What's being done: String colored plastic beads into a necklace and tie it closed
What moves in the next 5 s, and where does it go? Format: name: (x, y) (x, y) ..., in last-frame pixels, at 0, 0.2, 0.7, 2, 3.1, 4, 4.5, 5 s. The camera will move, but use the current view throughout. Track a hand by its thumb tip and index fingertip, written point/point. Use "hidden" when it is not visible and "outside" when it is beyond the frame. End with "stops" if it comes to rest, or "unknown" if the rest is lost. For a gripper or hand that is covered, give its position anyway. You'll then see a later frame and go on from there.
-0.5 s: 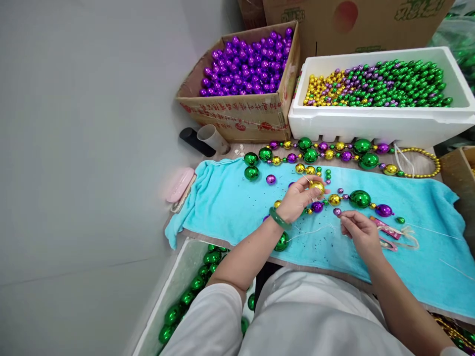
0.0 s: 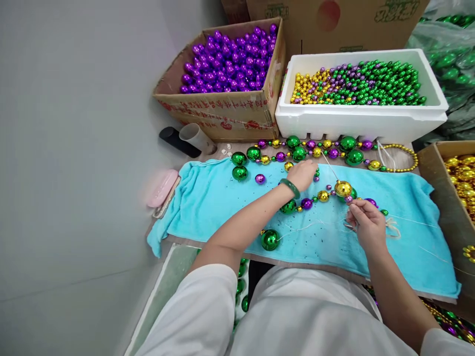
large gold bead: (343, 189) (346, 190) (340, 191) (331, 196) (309, 205) (312, 201) (311, 202) (317, 216)
large purple bead: (260, 179) (260, 179) (260, 179) (260, 179) (272, 171) (272, 173) (285, 182) (302, 199)
small green bead: hidden hidden (311, 157) (310, 172) (301, 204) hidden hidden (311, 209)
beading string with small lilac bead: (349, 200) (352, 200) (347, 200) (338, 204) (318, 212) (320, 209) (319, 208) (322, 224)
left hand: (314, 172)/(316, 173) (319, 171)/(321, 172) (309, 157)/(314, 153) (311, 177)/(308, 152) (268, 169)/(272, 165) (266, 170)/(276, 174) (284, 182)/(288, 178) (299, 191)/(304, 190)
right hand: (350, 205)/(350, 205) (354, 206)/(353, 206) (351, 207)/(349, 207) (341, 209)/(341, 212) (323, 216)/(322, 220) (326, 213)/(325, 217) (324, 212)/(323, 215) (323, 227)/(322, 220)

